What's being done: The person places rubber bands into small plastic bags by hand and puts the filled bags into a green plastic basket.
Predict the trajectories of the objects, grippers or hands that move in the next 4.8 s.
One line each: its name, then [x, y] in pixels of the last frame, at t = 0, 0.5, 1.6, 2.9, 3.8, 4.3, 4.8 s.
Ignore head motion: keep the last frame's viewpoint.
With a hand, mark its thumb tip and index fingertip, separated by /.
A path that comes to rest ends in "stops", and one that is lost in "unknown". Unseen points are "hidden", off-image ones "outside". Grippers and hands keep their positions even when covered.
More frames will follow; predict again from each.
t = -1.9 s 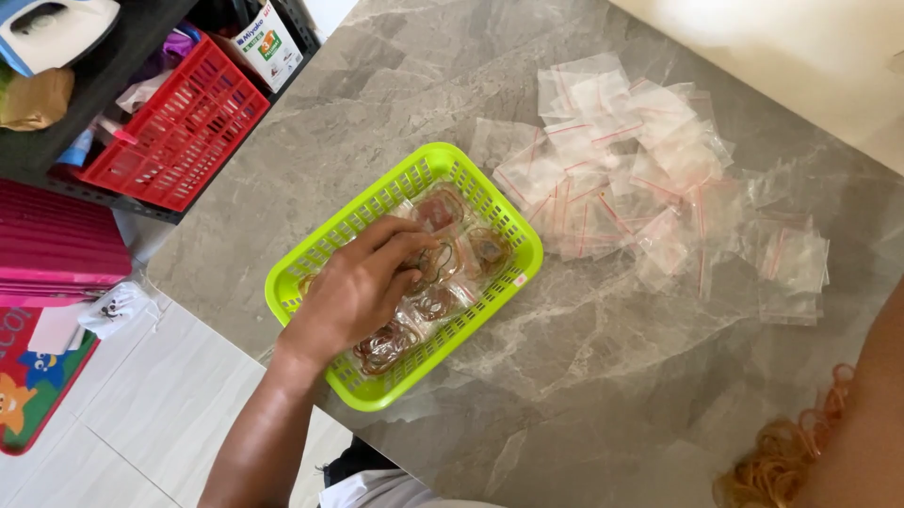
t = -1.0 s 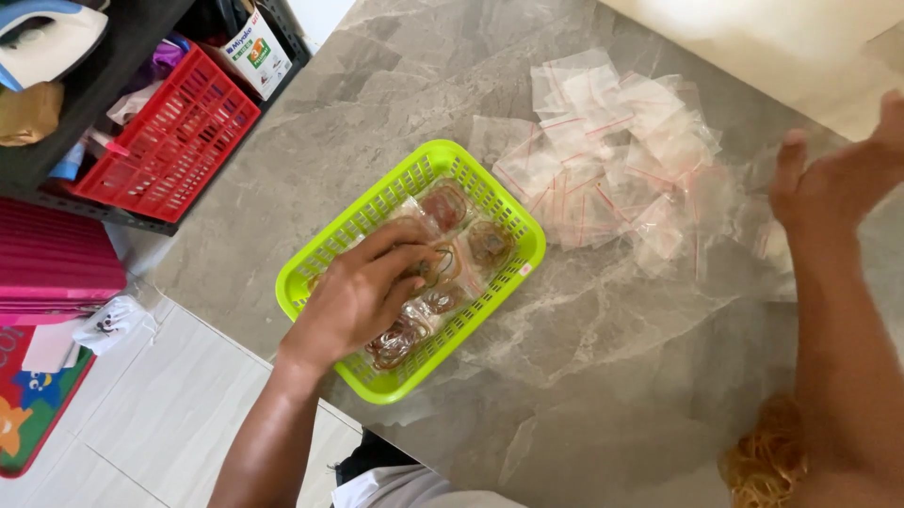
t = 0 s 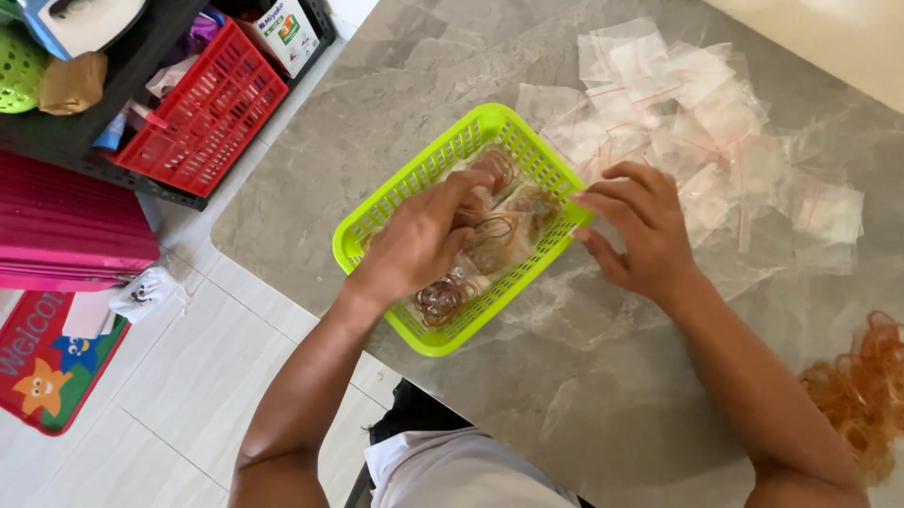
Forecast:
small clear bag filled with rubber bands: [493, 234] [493, 220] [475, 198] [484, 163] [488, 200] [514, 152] [488, 171]
left hand: [475, 232]/[491, 178] [468, 214]/[464, 178] [460, 215]/[447, 164] [428, 167]/[421, 141] [484, 204]/[480, 185] [461, 189]/[459, 149] [466, 188]/[458, 161]
right hand: [576, 234]/[574, 195] [528, 198]/[526, 185] [506, 189]/[506, 181] [525, 153]/[532, 150] [473, 238]/[487, 201] [542, 158]/[552, 142] [526, 170]/[525, 127]

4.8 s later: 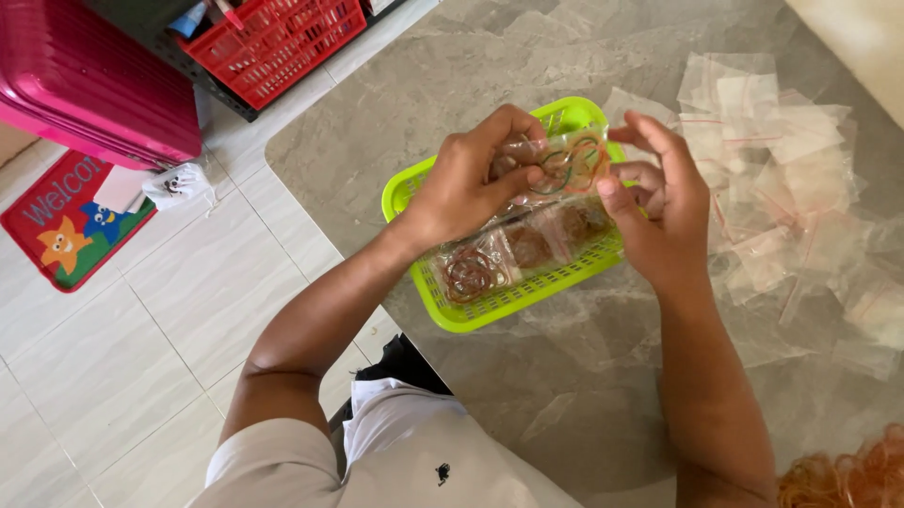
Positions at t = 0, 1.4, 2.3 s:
left hand: [541, 174]/[543, 144] [523, 200]/[536, 183] [520, 216]/[536, 184]
right hand: [608, 175]/[621, 131] [594, 170]/[582, 162] [618, 184]/[606, 168]

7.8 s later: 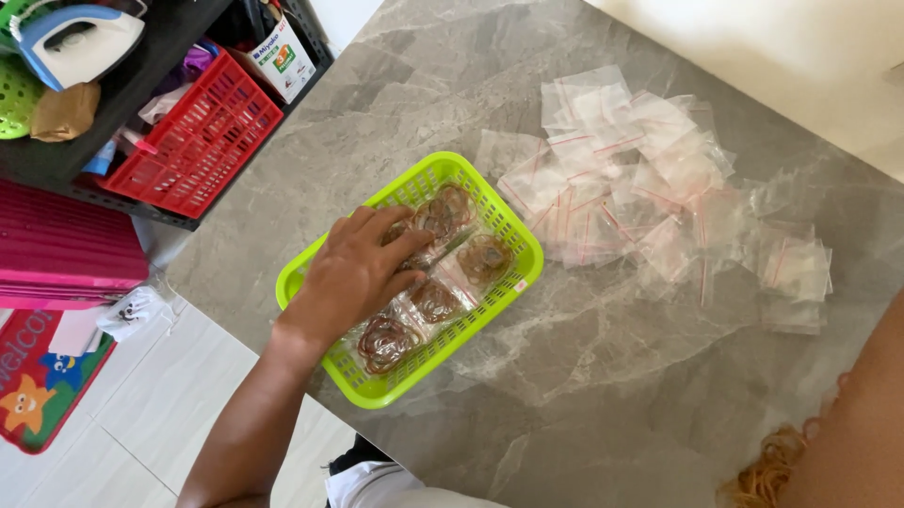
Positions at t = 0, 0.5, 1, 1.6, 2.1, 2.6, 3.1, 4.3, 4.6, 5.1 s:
small empty clear zip bag: hidden hidden hidden hidden hidden [581, 203] [628, 255] [711, 353] [712, 351] [718, 345]
left hand: [422, 276]/[428, 241] [425, 276]/[429, 243] [424, 277]/[427, 240] [519, 384]/[523, 367] [582, 320]/[604, 266] [591, 229]/[599, 187] [613, 271]/[628, 262] [696, 333]/[718, 326] [698, 335]/[721, 318] [697, 328]/[722, 305]

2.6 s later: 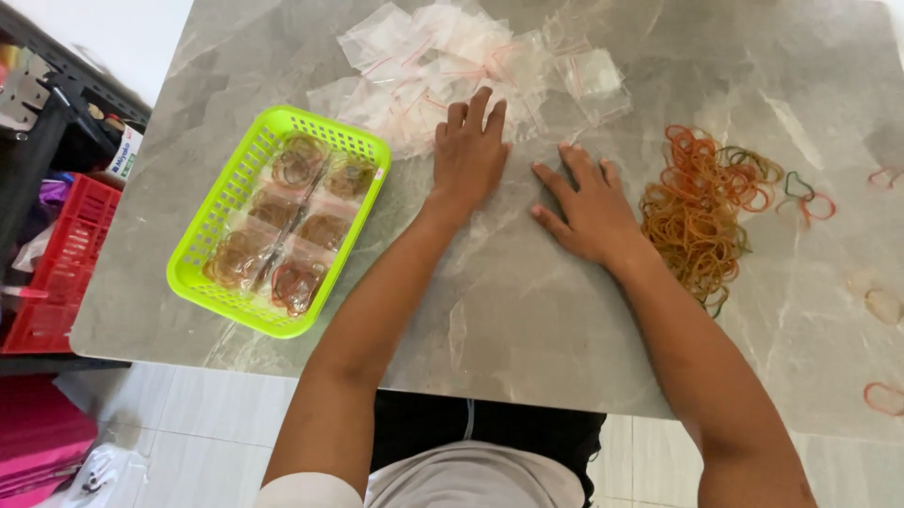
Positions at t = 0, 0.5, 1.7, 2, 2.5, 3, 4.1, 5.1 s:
small empty clear zip bag: [487, 124] [539, 154] [624, 198] [625, 197] [629, 192] [629, 193] stops
left hand: [504, 146]/[497, 104] [534, 174]/[541, 159] [604, 183]/[618, 169] [608, 186]/[619, 163] [607, 183]/[617, 154] [611, 182]/[619, 148] [625, 224]/[631, 170] [618, 206]/[616, 204]
right hand: [532, 206]/[535, 166] [551, 238]/[569, 178] [633, 205]/[653, 197] [634, 203]/[655, 191] [648, 201]/[675, 178] [648, 201]/[671, 179] [622, 221]/[629, 200] [619, 219]/[632, 200]

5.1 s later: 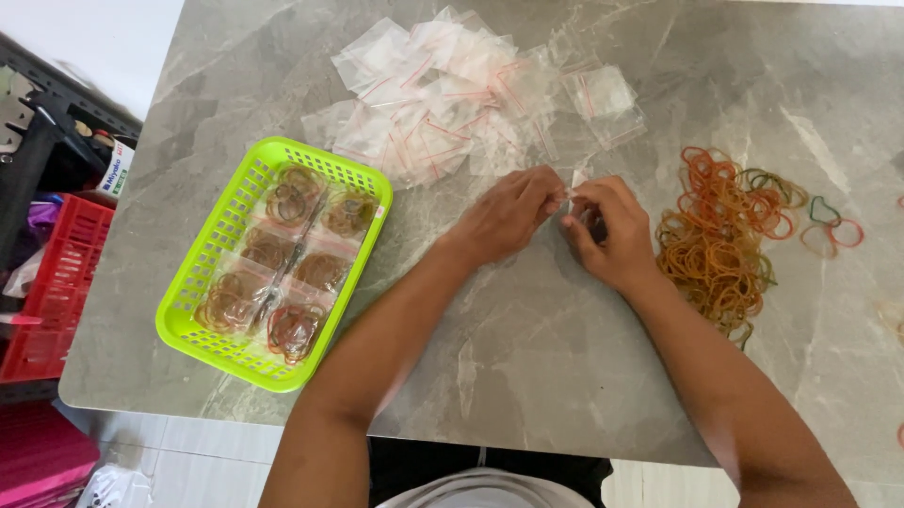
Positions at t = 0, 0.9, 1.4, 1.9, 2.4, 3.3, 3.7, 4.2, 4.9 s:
small empty clear zip bag: [571, 192] [569, 194] [565, 195] [563, 179] [568, 187] [561, 192] [583, 199] [584, 199] [590, 194]
left hand: [559, 201]/[557, 200] [561, 194]/[564, 183] [561, 198]/[566, 183] [568, 205]/[562, 165] [567, 207]/[571, 166] [561, 199]/[564, 177] [564, 204]/[563, 184] [562, 202]/[565, 179] [560, 207]/[565, 187]
right hand: [562, 214]/[571, 193] [576, 201]/[572, 205] [568, 208]/[568, 202] [572, 209]/[561, 197] [568, 216]/[555, 216] [584, 219]/[562, 204] [618, 200]/[606, 187] [617, 208]/[630, 176] [648, 180]/[635, 181]

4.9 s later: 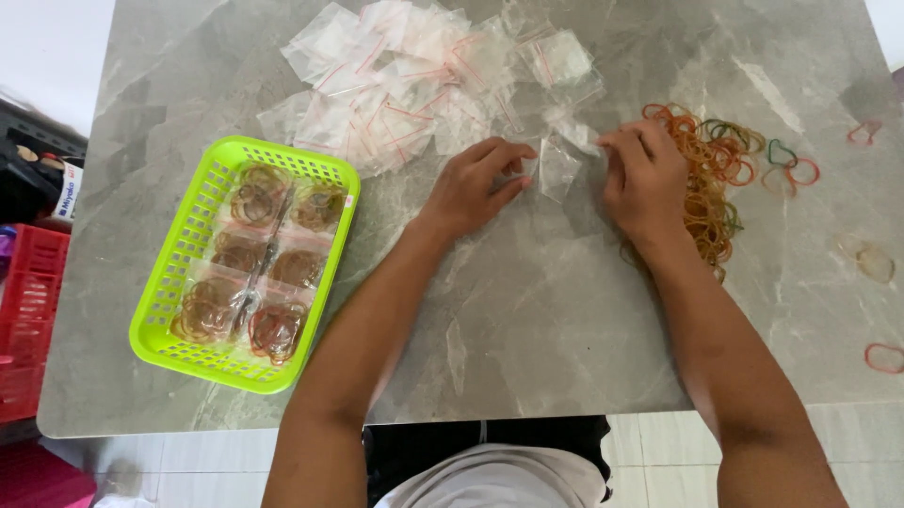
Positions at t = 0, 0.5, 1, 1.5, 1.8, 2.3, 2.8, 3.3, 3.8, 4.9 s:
small empty clear zip bag: [558, 159] [531, 161] [529, 166] [541, 169] [539, 164] [534, 163] [532, 163] [560, 166] [556, 165] [540, 174]
left hand: [530, 176]/[533, 154] [528, 191]/[523, 139] [525, 201]/[521, 133] [545, 198]/[532, 145] [546, 194]/[537, 148] [544, 180]/[534, 140] [538, 173]/[530, 145] [546, 185]/[543, 149] [546, 190]/[543, 142] [558, 214]/[548, 157]
right hand: [613, 139]/[601, 142] [557, 172]/[544, 183] [547, 174]/[539, 185] [601, 154]/[596, 141] [551, 194]/[529, 192] [550, 191]/[523, 187] [554, 191]/[524, 179] [667, 152]/[671, 145] [660, 156]/[658, 153] [561, 172]/[565, 166]

